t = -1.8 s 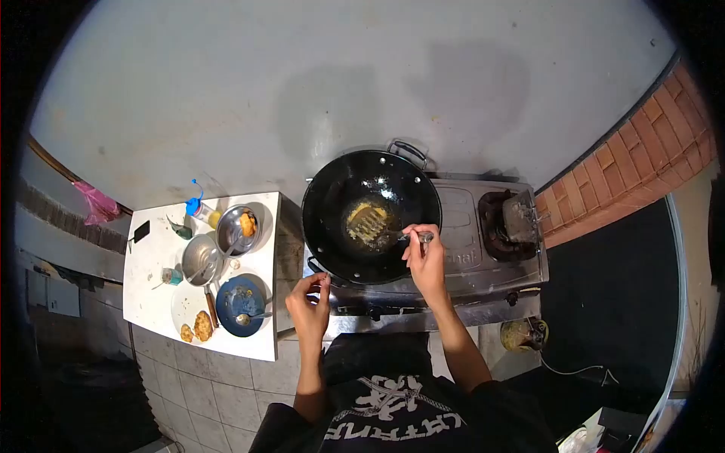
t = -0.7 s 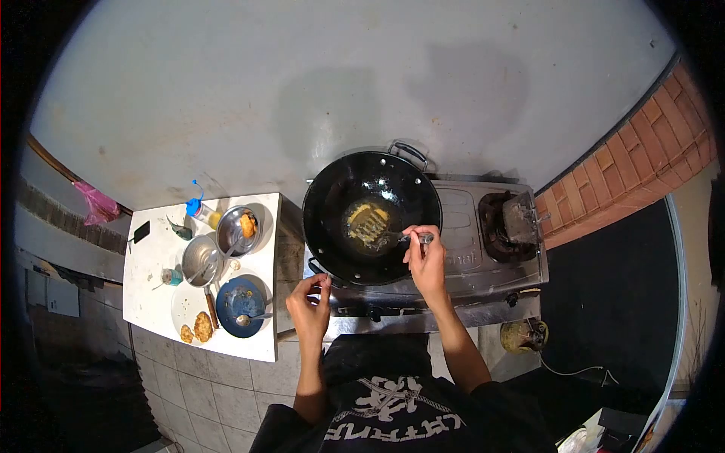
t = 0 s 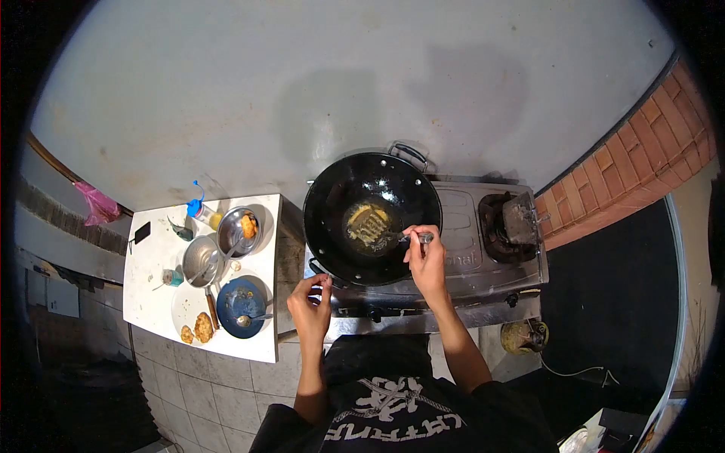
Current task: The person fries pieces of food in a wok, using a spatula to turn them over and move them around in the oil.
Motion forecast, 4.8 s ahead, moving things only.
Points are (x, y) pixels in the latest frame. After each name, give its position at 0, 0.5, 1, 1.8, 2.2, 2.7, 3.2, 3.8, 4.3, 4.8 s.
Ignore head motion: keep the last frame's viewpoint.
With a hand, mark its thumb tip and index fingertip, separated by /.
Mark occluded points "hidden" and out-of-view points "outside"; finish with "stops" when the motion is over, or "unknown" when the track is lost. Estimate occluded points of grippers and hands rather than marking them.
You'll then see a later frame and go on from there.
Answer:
slotted metal spatula: (386, 232) (385, 233) (387, 227) (401, 221) (398, 222) (397, 228) (396, 228) (411, 224) (398, 227) (402, 224)
left hand: (329, 279)/(325, 278) (328, 278)/(325, 275) (328, 289)/(325, 286) (340, 292)/(331, 286) (335, 288)/(329, 282) (339, 288)/(331, 283) (347, 293)/(339, 288) (332, 296)/(323, 292) (328, 287)/(317, 283) (329, 285)/(316, 280)
right hand: (411, 235)/(414, 232) (412, 234)/(415, 230) (424, 214)/(421, 216) (425, 215)/(423, 214) (420, 213)/(418, 213) (420, 213)/(418, 215) (420, 211)/(419, 211) (433, 207)/(431, 209) (419, 212)/(416, 214) (428, 209)/(424, 211)

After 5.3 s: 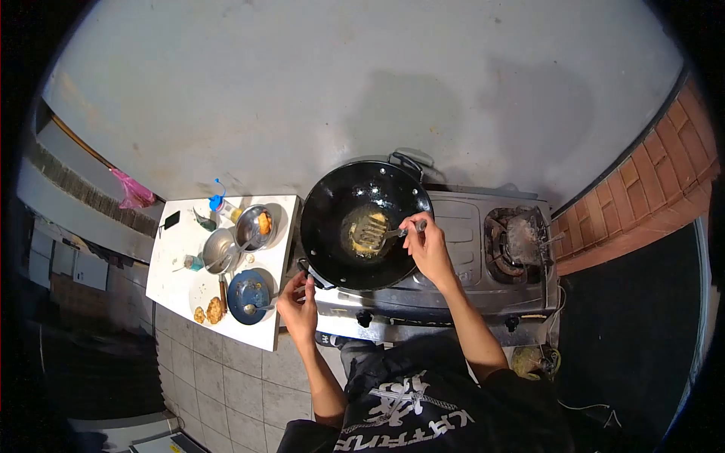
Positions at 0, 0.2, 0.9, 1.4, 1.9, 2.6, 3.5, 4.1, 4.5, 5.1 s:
right hand: (409, 224)/(407, 226) (406, 224)/(406, 224) (413, 221)/(411, 223) (408, 224)/(408, 227) (403, 231)/(405, 230) (409, 224)/(409, 226) (401, 231)/(402, 232) (419, 221)/(419, 222) (404, 251)/(408, 243) (399, 248)/(399, 240)

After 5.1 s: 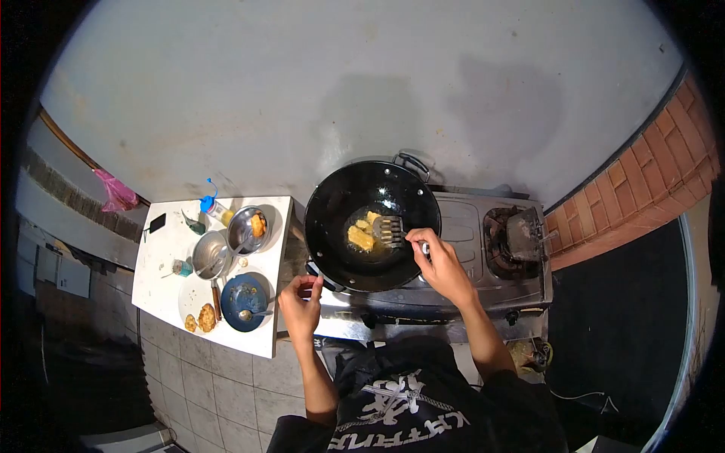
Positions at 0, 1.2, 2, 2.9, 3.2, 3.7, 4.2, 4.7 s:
slotted metal spatula: (402, 236) (379, 237) (390, 243) (401, 230) (392, 233) (398, 227) (401, 229) (395, 231)
large golden fritter piece: (360, 238) (350, 248) (369, 243) stops
left hand: (321, 277)/(315, 282) (317, 279)/(311, 285) (319, 279)/(312, 286) (318, 279)/(313, 286) (318, 280)/(313, 286) (320, 287)/(316, 293) (322, 292)/(318, 294) (313, 275)/(309, 277)

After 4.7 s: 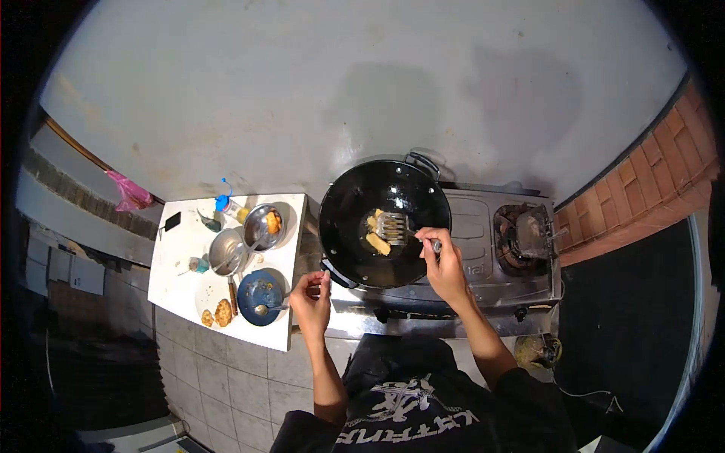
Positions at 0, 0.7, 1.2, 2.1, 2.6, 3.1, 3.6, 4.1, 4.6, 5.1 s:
slotted metal spatula: (406, 231) (404, 236) (396, 240) (403, 239) (422, 226) (421, 227) (408, 232) (406, 233) (393, 228) (389, 228)
oblong golden fritter piece: (384, 216) (384, 216) (384, 216) (384, 216) (384, 216) (384, 216) (384, 216) (384, 216) (367, 220) (359, 239)
right hand: (424, 242)/(425, 237) (423, 246)/(425, 242) (413, 248)/(417, 244) (423, 245)/(426, 242) (436, 236)/(436, 231) (430, 239)/(431, 233) (429, 232)/(429, 231) (434, 230)/(432, 230) (416, 229)/(416, 227) (410, 227)/(410, 226)

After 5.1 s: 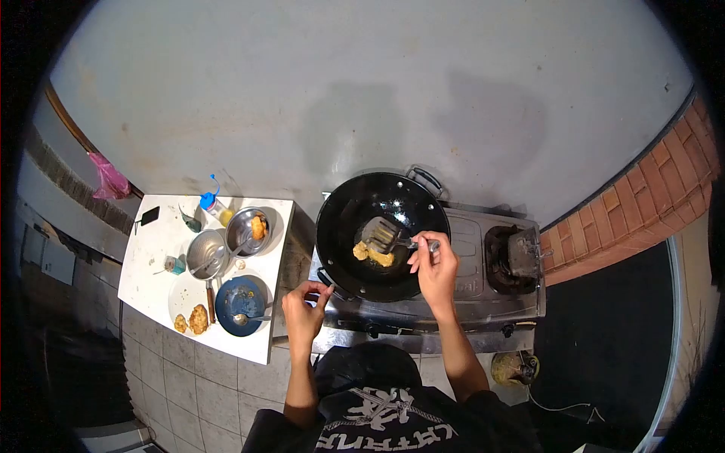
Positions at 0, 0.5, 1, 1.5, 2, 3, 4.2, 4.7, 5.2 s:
slotted metal spatula: (397, 240) (393, 251) (393, 250) (394, 250) (423, 241) (414, 233) (409, 243) (415, 233) (399, 231)
large golden fritter piece: (382, 257) hidden hidden hidden (393, 246) stops
oblong golden fritter piece: (361, 250) (365, 246) (382, 253) stops
right hand: (418, 241)/(418, 239) (417, 250)/(417, 250) (422, 246)/(421, 248) (422, 248)/(421, 248) (446, 245)/(443, 244) (438, 223)/(437, 225) (460, 222)/(449, 232) (426, 231)/(429, 232) (409, 232)/(412, 229)

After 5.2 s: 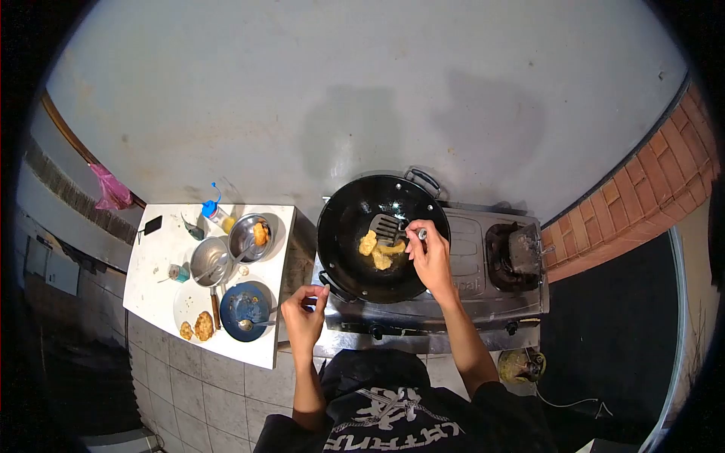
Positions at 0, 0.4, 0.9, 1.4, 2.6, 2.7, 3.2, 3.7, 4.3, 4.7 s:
slotted metal spatula: (398, 232) (392, 230) (375, 243) (387, 242) (400, 246) (400, 240) (399, 239) (389, 235) stops
large golden fritter piece: (392, 247) (392, 247) (389, 242) (389, 238) (389, 239) (389, 239) (392, 235) (381, 234) stops
golden fritter piece: (367, 242) (364, 244) (360, 261) (370, 259) stops
left hand: (327, 288)/(322, 291) (327, 288)/(321, 292) (325, 289)/(321, 293) (328, 290)/(323, 294) (331, 292)/(326, 296) (333, 291)/(328, 293) (341, 292)/(336, 295) (334, 293)/(329, 295) (331, 292)/(327, 296) (330, 297)/(326, 300)
right hand: (408, 232)/(411, 229) (406, 239)/(409, 233) (394, 258)/(392, 250) (403, 262)/(407, 253) (410, 269)/(414, 259) (414, 264)/(418, 254) (406, 257)/(411, 248) (402, 241)/(404, 238) (399, 244)/(404, 238) (396, 245)/(401, 238)

